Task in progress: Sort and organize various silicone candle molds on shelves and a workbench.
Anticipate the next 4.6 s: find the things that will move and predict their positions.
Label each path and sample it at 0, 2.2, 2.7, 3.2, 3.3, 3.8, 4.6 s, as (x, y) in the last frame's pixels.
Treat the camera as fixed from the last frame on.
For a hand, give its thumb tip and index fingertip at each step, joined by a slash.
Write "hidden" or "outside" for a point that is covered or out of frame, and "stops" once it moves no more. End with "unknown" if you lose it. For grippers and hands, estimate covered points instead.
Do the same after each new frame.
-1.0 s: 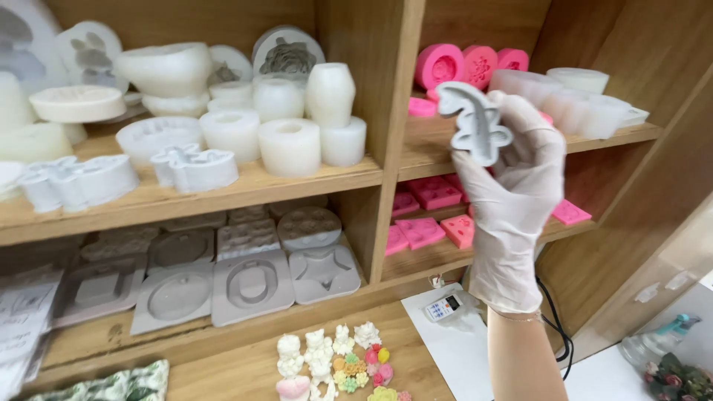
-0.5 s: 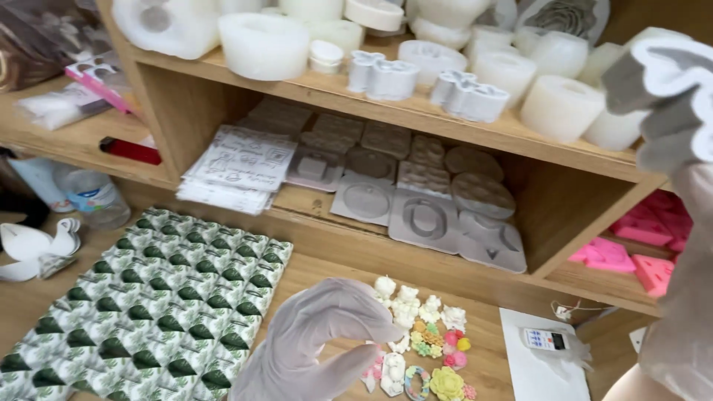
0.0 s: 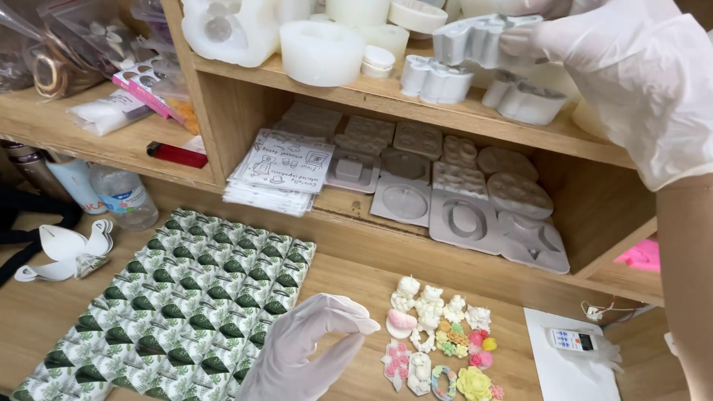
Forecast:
grey leaf-shaped silicone mold: (485, 40) (439, 55) (439, 55) hidden hidden hidden hidden
flat round pink mold with shallow pattern: hidden outside outside (628, 393) outside (346, 357) (337, 305)
right hand: (506, 44)/(516, 23) outside unknown

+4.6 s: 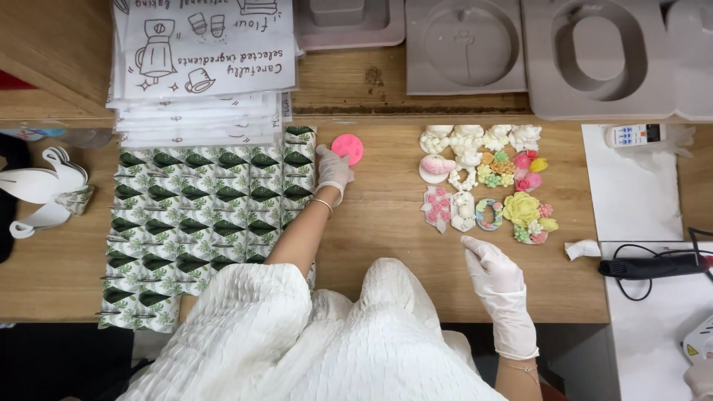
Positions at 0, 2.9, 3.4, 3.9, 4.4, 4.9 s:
flat round pink mold with shallow pattern: (348, 148) (384, 149) stops
flat round pink mold with small holes: hidden outside (440, 230) (395, 157) (399, 149) (403, 153)
left hand: (341, 146)/(344, 156) (614, 260)/(648, 267) (412, 222)/(419, 208) (394, 159)/(381, 151) (394, 153)/(380, 136) (376, 165)/(377, 126)
right hand: (468, 251)/(467, 239) outside (451, 269)/(433, 247) (482, 285)/(475, 266) (487, 291)/(483, 271) (487, 295)/(482, 277)

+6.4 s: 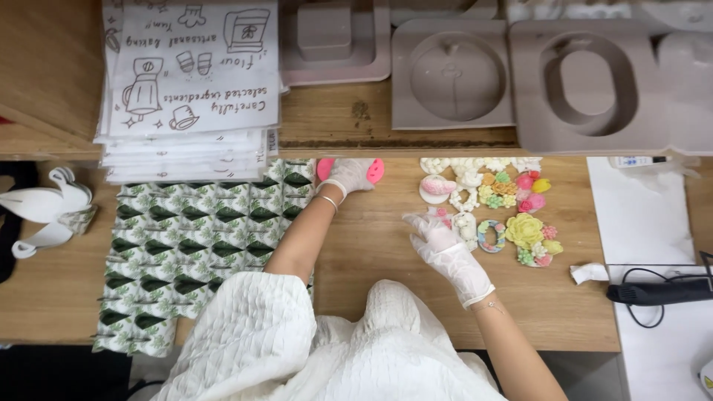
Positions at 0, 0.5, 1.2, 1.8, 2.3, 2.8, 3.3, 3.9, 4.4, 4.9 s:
small round bright pink mold: hidden hidden hidden hidden hidden hidden (527, 272) (405, 253) (407, 217) (393, 184)
left hand: (373, 188)/(373, 163) (460, 223)/(459, 185) unknown
right hand: (414, 238)/(408, 217) (537, 247)/(524, 213) unknown

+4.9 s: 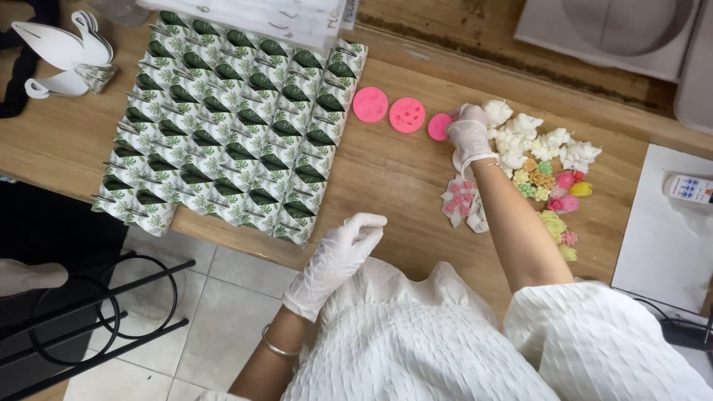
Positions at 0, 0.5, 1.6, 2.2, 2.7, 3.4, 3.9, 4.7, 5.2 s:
small round bright pink mold: (441, 126) (435, 118) (426, 101) stops
deep round pink rose mold: hidden hidden hidden hidden hidden hidden hidden outside (386, 201)
left hand: (380, 235)/(381, 221) (366, 245)/(368, 232) (501, 292)/(527, 276) unknown
right hand: (450, 127)/(449, 113) (441, 119)/(445, 109) (629, 218)/(632, 195) unknown

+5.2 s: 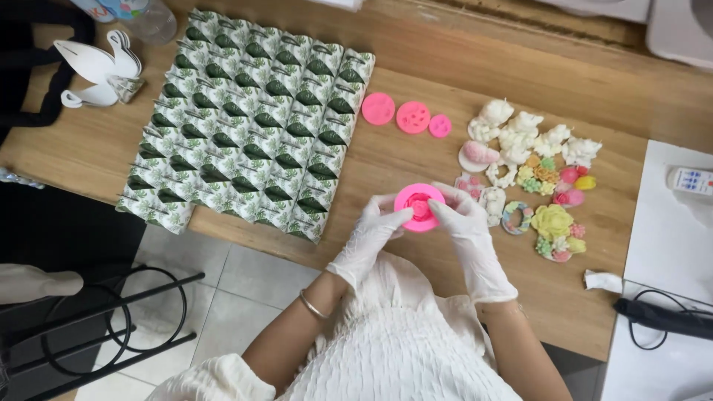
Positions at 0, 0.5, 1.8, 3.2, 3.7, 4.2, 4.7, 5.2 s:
deep round pink rose mold: (420, 207) (389, 151) (380, 110) stops
left hand: (410, 209)/(403, 198) (391, 160)/(387, 157) (396, 172)/(387, 167) unknown
right hand: (433, 201)/(438, 185) (414, 207)/(421, 199) (425, 215)/(423, 208) unknown

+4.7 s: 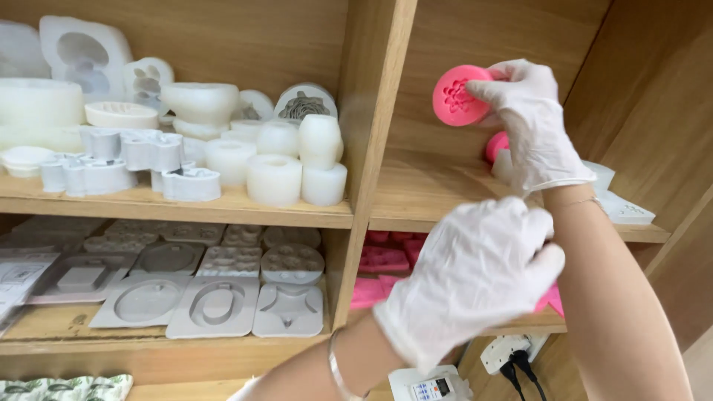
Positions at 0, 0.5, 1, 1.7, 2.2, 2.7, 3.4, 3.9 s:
round coral-pink succulent mold: (462, 96) (216, 311) outside outside outside outside outside outside
left hand: (544, 246)/(533, 239) (260, 354)/(288, 274) outside outside outside outside outside outside
right hand: (471, 84)/(480, 80) (390, 280)/(383, 258) outside outside outside outside outside outside

